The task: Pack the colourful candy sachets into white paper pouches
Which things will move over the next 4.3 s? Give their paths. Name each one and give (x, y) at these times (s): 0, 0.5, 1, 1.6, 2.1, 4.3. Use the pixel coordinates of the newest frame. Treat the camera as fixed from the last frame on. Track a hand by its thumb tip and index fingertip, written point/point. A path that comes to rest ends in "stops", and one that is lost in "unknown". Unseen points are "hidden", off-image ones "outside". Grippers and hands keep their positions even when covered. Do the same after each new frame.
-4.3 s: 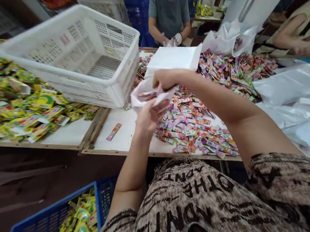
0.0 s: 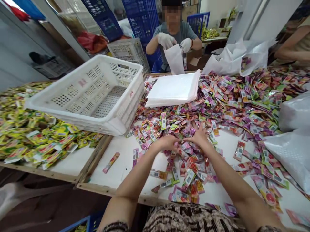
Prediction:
white paper pouch: (174, 87) (171, 87) (144, 150) (147, 159) (134, 158) (143, 151)
handful of colourful candy sachets: hidden hidden hidden (178, 147) (167, 158) hidden
left hand: (182, 150)/(181, 141) (190, 87)/(186, 88) (138, 152)/(144, 150) (171, 157)/(169, 159) (161, 143)/(163, 143) (140, 167)/(144, 171)
right hand: (185, 137)/(194, 120) (187, 141)/(191, 129) (192, 139)/(194, 129) (180, 149)/(181, 138) (173, 164)/(167, 161) unknown

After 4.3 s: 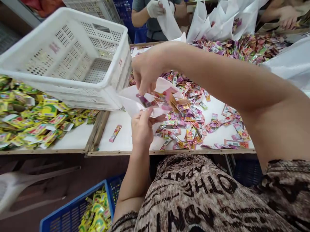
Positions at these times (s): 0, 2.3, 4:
white paper pouch: (150, 100) (179, 117) (266, 58)
left hand: (152, 107)/(154, 114) (148, 107)/(149, 110) (165, 137)/(153, 123)

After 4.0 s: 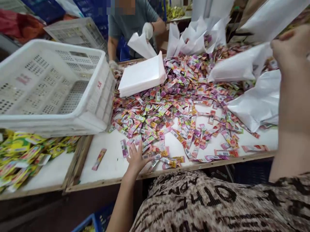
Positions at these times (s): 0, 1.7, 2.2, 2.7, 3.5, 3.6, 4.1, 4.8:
white paper pouch: (241, 66) (242, 81) stops
heap of colourful candy sachets: (167, 116) (181, 100) (172, 106) (165, 96) (172, 98) (171, 97) (176, 112) (177, 115)
left hand: (154, 156)/(141, 142) (181, 102)/(174, 94) (141, 101)/(141, 103) (158, 95)/(159, 93) (167, 106)/(162, 100) (161, 100)/(156, 97) (159, 106)/(156, 106) (165, 115)/(162, 112)
right hand: (264, 38)/(261, 42) (184, 101)/(184, 99) (191, 91)/(192, 93) (171, 98)/(171, 94) (178, 103)/(186, 89) (186, 100)/(192, 85) (196, 108)/(202, 111) (187, 104)/(195, 89)

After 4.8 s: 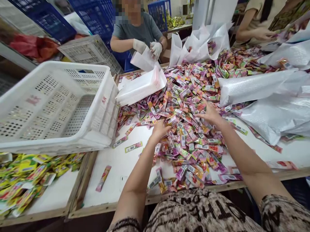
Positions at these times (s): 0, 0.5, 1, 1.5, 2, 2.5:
white paper pouch: (140, 86) (140, 85) (142, 88) (133, 156) (140, 156) (139, 156)
heap of colourful candy sachets: (185, 129) (179, 128) (177, 133) (185, 141) stops
left hand: (172, 128)/(169, 124) (149, 81)/(149, 80) (142, 92)/(140, 97) (136, 163)/(139, 151) (158, 160)/(157, 155) (155, 155)/(157, 153)
right hand: (195, 116)/(203, 99) (188, 133)/(193, 114) (183, 160)/(182, 133) (194, 128)/(197, 109) (193, 132)/(196, 113) (200, 131)/(203, 123)

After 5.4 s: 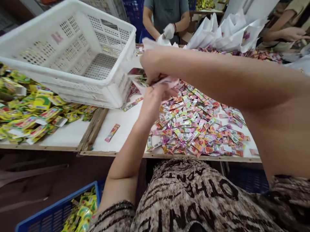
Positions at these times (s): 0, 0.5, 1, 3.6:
white paper pouch: (155, 81) (163, 88) (195, 92) hidden
left hand: (166, 79)/(173, 90) (155, 59)/(165, 68) (169, 75)/(176, 86) (172, 114)/(170, 120)
right hand: (159, 57)/(158, 67) (194, 121)/(189, 107) (195, 138)/(193, 130) unknown

